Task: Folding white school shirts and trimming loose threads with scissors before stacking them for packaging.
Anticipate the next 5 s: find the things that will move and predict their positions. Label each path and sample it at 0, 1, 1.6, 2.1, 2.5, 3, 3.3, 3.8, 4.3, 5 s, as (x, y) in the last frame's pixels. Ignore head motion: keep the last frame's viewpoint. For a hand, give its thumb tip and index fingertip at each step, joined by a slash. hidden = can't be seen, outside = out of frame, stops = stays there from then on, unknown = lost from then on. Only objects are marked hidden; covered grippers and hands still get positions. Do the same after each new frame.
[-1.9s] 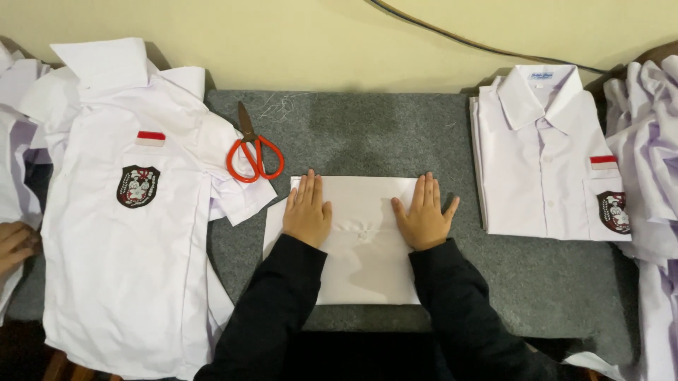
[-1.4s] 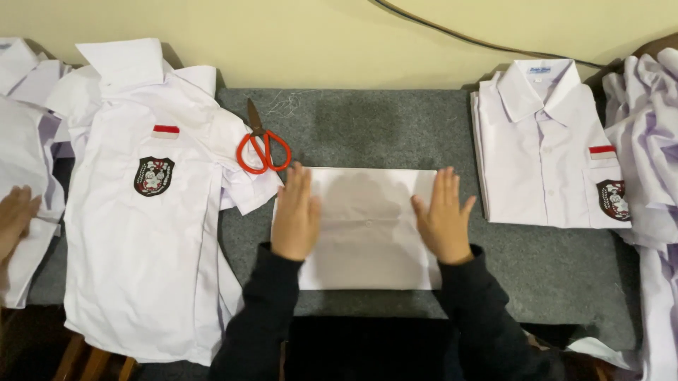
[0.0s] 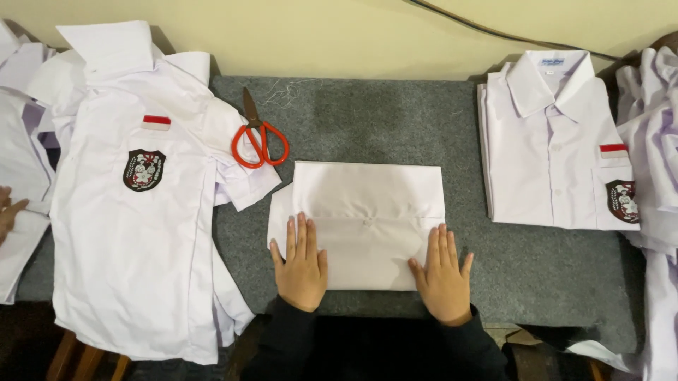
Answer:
left hand: (323, 251)/(310, 220) (324, 236)/(316, 209) (332, 213)/(324, 189) (351, 193)/(349, 167) (339, 187)/(332, 160) (334, 188)/(321, 157) (334, 188)/(320, 158) (268, 211)/(260, 207) (263, 203)/(257, 206) (264, 88)/(266, 92)
right hand: (411, 261)/(436, 231) (410, 245)/(430, 218) (429, 201)/(452, 173) (370, 199)/(376, 172) (389, 185)/(411, 162) (395, 184)/(423, 164) stops

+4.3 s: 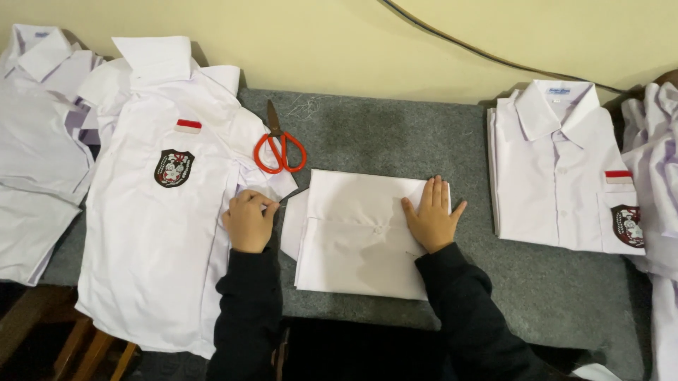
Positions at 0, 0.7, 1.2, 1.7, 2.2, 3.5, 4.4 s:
left hand: (276, 206)/(270, 209) (285, 102)/(286, 105) (367, 201)/(362, 170) (348, 200)/(342, 173) (308, 191)/(301, 171) (316, 253)/(325, 243) (310, 224)/(302, 217)
right hand: (403, 196)/(431, 181) (403, 198)/(430, 182) (392, 201)/(407, 174) (394, 200)/(417, 181) (430, 195)/(454, 177) (355, 237)/(357, 230) (349, 229)/(352, 227)

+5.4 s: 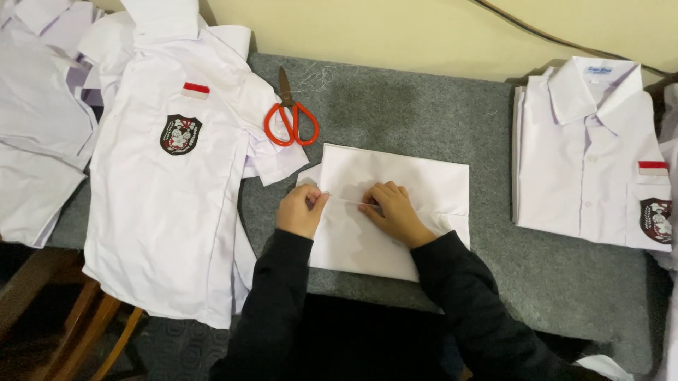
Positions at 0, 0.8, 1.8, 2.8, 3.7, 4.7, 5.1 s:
left hand: (326, 196)/(318, 197) (299, 183)/(295, 186) (327, 199)/(324, 194) (325, 203)/(323, 192) (323, 202)/(316, 201) (329, 200)/(324, 202) (328, 201)/(324, 206)
right hand: (360, 208)/(367, 204) (361, 208)/(369, 204) (361, 209)/(368, 205) (361, 209)/(369, 204) (361, 209)/(368, 204) (295, 144)/(304, 141) (279, 129)/(295, 123)

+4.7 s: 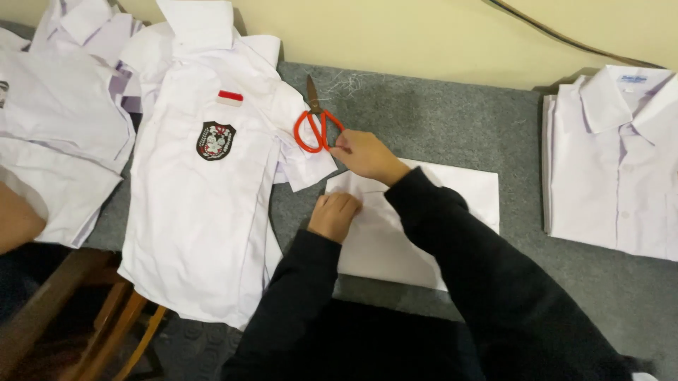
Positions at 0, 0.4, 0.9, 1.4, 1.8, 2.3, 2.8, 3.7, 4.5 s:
red-handled scissors: (317, 117) (319, 118) (321, 113) (387, 167) (435, 233) (429, 240) (430, 239) (431, 239) (411, 239)
right hand: (329, 150)/(337, 147) (309, 135)/(323, 130) (323, 126)/(325, 133) (377, 170)/(390, 190) (424, 255)/(442, 237) (426, 262)/(435, 236) (425, 263)/(437, 239) (424, 260)/(436, 236) (411, 262)/(421, 236)

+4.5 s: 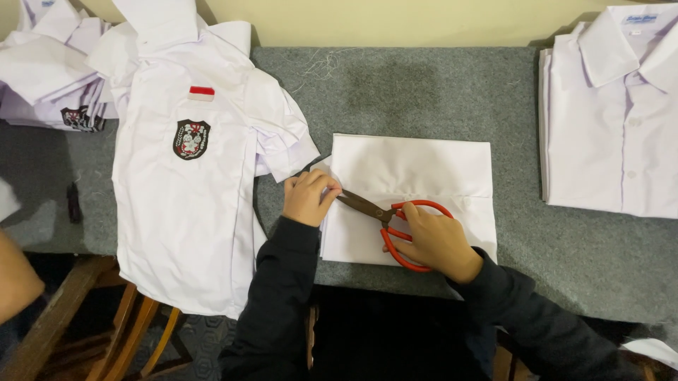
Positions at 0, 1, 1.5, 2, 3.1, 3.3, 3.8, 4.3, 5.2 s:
red-handled scissors: (393, 220) (385, 215) (382, 214) (381, 213) (379, 205) (389, 189) (427, 188) (409, 151) (306, 105)
left hand: (340, 192)/(335, 191) (341, 191)/(334, 193) (340, 190)/(332, 193) (340, 189)/(332, 193) (305, 166)/(300, 168) (292, 131)/(287, 137) (297, 67)/(296, 47) (284, 87)/(277, 72) (371, 259)/(358, 234)
right hand: (395, 243)/(405, 216) (387, 233)/(398, 216) (380, 235)/(393, 209) (381, 235)/(391, 210) (376, 222)/(397, 209) (381, 209)/(402, 208) (416, 204)/(434, 208) (399, 163)/(418, 168) (294, 99)/(313, 105)

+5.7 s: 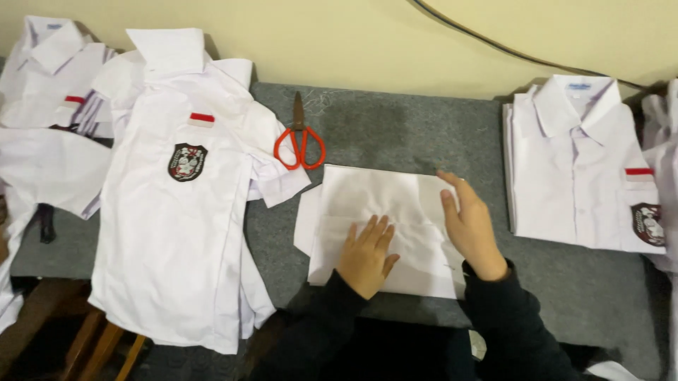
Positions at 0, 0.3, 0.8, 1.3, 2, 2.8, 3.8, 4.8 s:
left hand: (399, 254)/(393, 227) (404, 250)/(395, 215) (291, 210)/(274, 185) (333, 222)/(323, 220) (331, 221)/(324, 218) (315, 182)/(311, 189) (328, 165)/(323, 174) (355, 205)/(351, 176)
right hand: (446, 190)/(440, 172) (422, 235)/(420, 207) (419, 236)/(420, 207) (417, 235)/(418, 208) (332, 218)/(336, 215) (341, 197)/(336, 197) (345, 192)/(340, 198) (422, 197)/(443, 176)

